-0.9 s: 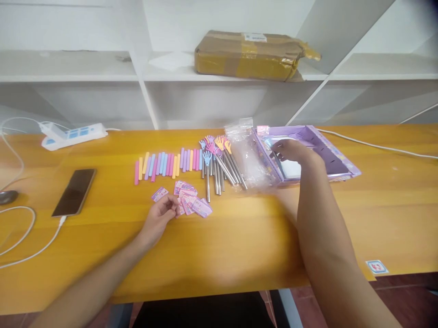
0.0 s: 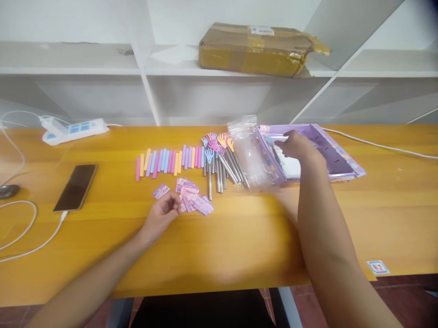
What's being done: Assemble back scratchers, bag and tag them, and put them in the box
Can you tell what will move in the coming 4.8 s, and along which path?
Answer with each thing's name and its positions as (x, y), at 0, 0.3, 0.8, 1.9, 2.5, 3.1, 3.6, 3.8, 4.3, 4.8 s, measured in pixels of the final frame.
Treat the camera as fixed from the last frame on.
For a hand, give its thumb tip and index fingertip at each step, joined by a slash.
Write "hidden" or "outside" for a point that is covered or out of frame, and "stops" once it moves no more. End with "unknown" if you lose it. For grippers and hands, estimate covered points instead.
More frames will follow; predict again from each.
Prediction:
pink-claw telescopic back scratcher: (222, 159) (222, 159) (221, 157) (233, 167) (236, 189) (230, 183) (228, 183) (228, 183) (229, 183) (226, 177)
pink handle sleeve: (138, 169) (138, 169) (138, 169) (130, 174) (187, 194) (184, 188) (185, 193) (184, 192) (184, 192) (182, 183)
left hand: (179, 213)/(179, 205) (179, 206)/(179, 204) (174, 196)/(168, 195) (125, 180)/(123, 169) (177, 193)/(181, 192) (173, 191)/(179, 190) (174, 194)/(181, 196) (175, 193)/(181, 195) (175, 194)/(181, 194) (164, 185)/(167, 185)

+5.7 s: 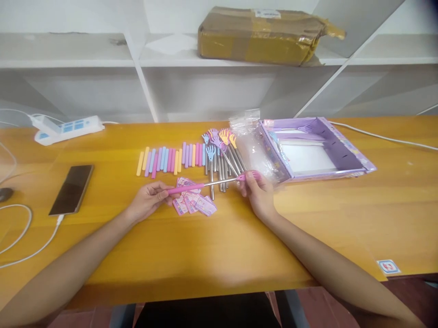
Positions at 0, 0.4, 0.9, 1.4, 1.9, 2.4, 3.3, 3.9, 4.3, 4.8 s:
pink-claw telescopic back scratcher: (229, 180) (221, 186) (212, 190) (211, 193) (206, 195) (205, 199) (231, 209) (240, 211) (238, 211) (231, 215)
pink handle sleeve: (185, 189) (186, 189) (188, 194) (188, 195) (180, 198) (181, 202) (110, 215) (109, 216) (113, 214) (121, 221)
left hand: (168, 193)/(169, 193) (175, 192)/(172, 194) (179, 199)/(171, 200) (178, 200)/(175, 201) (178, 202)/(181, 196) (178, 204)/(183, 199) (99, 219)/(115, 212) (97, 224)/(110, 215) (99, 222)/(116, 211) (108, 230)/(127, 216)
right hand: (248, 171)/(240, 180) (237, 181)/(231, 189) (225, 186)/(219, 194) (225, 188)/(219, 196) (218, 197)/(215, 194) (221, 199)/(214, 198) (317, 203)/(316, 207) (333, 205)/(335, 205) (340, 207)/(336, 204) (321, 211)/(320, 210)

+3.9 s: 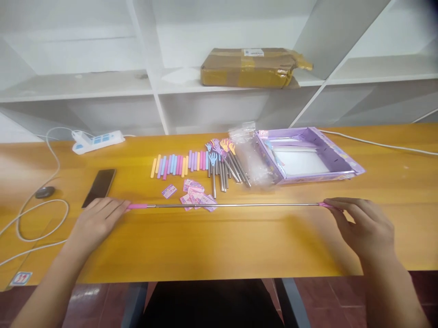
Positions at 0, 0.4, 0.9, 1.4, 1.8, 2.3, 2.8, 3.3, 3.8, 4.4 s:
pink-claw telescopic back scratcher: (238, 205) (236, 205) (231, 208) (214, 227) (215, 230) (216, 233) (231, 222) (228, 223) (231, 220) (230, 234)
pink handle sleeve: (132, 207) (134, 205) (141, 210) (194, 228) (196, 234) (196, 235) (127, 225) (134, 233) (133, 224) (188, 237)
left hand: (123, 212)/(133, 206) (124, 210)/(137, 203) (131, 217)/(146, 206) (187, 234)/(198, 226) (198, 238)/(199, 237) (196, 237)/(196, 237) (121, 226)/(128, 221) (136, 228)/(132, 236) (127, 230)/(134, 223) (166, 242)/(180, 234)
right hand: (324, 202)/(326, 202) (330, 204)/(327, 201) (312, 207)/(310, 205) (232, 230)/(225, 229) (227, 229)/(222, 228) (232, 230)/(230, 236) (327, 217)/(322, 218) (311, 218)/(308, 214) (325, 219)/(320, 214) (280, 237)/(267, 228)

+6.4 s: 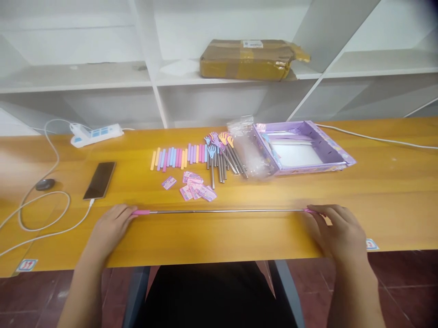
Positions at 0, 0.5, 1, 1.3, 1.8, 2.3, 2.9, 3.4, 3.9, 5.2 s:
pink-claw telescopic back scratcher: (229, 210) (228, 212) (231, 213) (220, 210) (207, 184) (196, 171) (199, 175) (200, 175) (207, 179) (239, 162)
pink handle sleeve: (137, 212) (138, 215) (148, 218) (188, 215) (189, 185) (181, 180) (183, 182) (184, 181) (193, 191) (224, 179)
clear plastic bag: hidden hidden hidden hidden hidden hidden (248, 148) (245, 141) (174, 179) (165, 186)
left hand: (136, 215)/(137, 211) (138, 219)/(141, 214) (147, 222)/(153, 218) (181, 220)/(187, 218) (185, 188)/(190, 188) (173, 188)/(188, 176) (174, 190)/(190, 184) (174, 190)/(190, 184) (199, 209)/(201, 195) (192, 198)/(195, 197)
right hand: (312, 210)/(310, 210) (307, 213)/(306, 209) (302, 211)/(298, 208) (250, 207)/(242, 205) (230, 166)/(231, 170) (249, 158)/(257, 154) (251, 157)/(259, 150) (253, 153)/(259, 145) (217, 192)/(209, 185) (234, 165)/(228, 171)

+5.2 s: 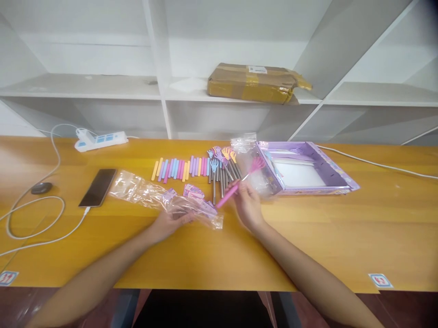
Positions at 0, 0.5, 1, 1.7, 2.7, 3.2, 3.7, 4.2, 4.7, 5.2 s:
pink-claw telescopic back scratcher: (243, 179) (226, 190) (220, 194) (209, 202) (188, 193) (187, 194) (179, 201) (174, 207) (168, 199) (172, 198)
pink handle sleeve: (227, 196) (237, 193) (232, 197) (223, 204) (205, 200) (204, 203) (197, 208) (194, 215) (185, 204) (188, 206)
clear plastic bag: (166, 200) (159, 187) (156, 186) (165, 194) (165, 185) (165, 186) (167, 196) (170, 205) (168, 199) (173, 198)
left hand: (193, 215)/(196, 213) (172, 191)/(175, 190) (175, 192)/(180, 191) (188, 204)/(189, 201) (175, 191)/(175, 191) (173, 190)/(173, 193) (189, 206)/(189, 210) (195, 218)/(197, 218) (187, 205)/(189, 206) (185, 205)/(186, 210)
right hand: (238, 183)/(232, 187) (229, 192)/(226, 195) (224, 196)/(223, 198) (211, 213)/(215, 188) (216, 207)/(217, 201) (216, 213)/(217, 208) (210, 217)/(213, 205) (208, 224)/(210, 210) (244, 201)/(214, 206) (217, 211)/(212, 204)

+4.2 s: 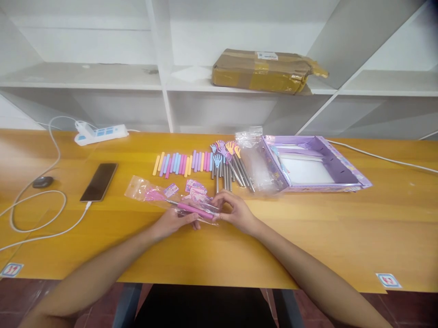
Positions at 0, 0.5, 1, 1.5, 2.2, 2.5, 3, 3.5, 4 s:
pink-claw telescopic back scratcher: (176, 203) (169, 195) (173, 194) (180, 201) (185, 198) stops
pink handle sleeve: (196, 211) (187, 200) (190, 202) (194, 215) (195, 210) stops
clear plastic bag: (172, 201) (169, 195) (175, 194) (177, 198) (180, 191) (181, 190) (183, 190) (181, 191) (179, 189)
left hand: (197, 215)/(199, 214) (189, 201)/(191, 202) (187, 201)/(188, 206) (199, 214)/(199, 215) (208, 229)/(202, 213) (206, 224)/(202, 215) (204, 222)/(203, 214) (206, 231)/(206, 218) (205, 223)/(204, 223)
right hand: (211, 221)/(213, 206) (250, 198)/(217, 202) (220, 208)/(214, 200) (213, 226)/(211, 224) (204, 221)/(203, 217) (207, 216)/(208, 207) (208, 213)/(214, 221) (208, 217)/(207, 222) (207, 215)/(210, 221)

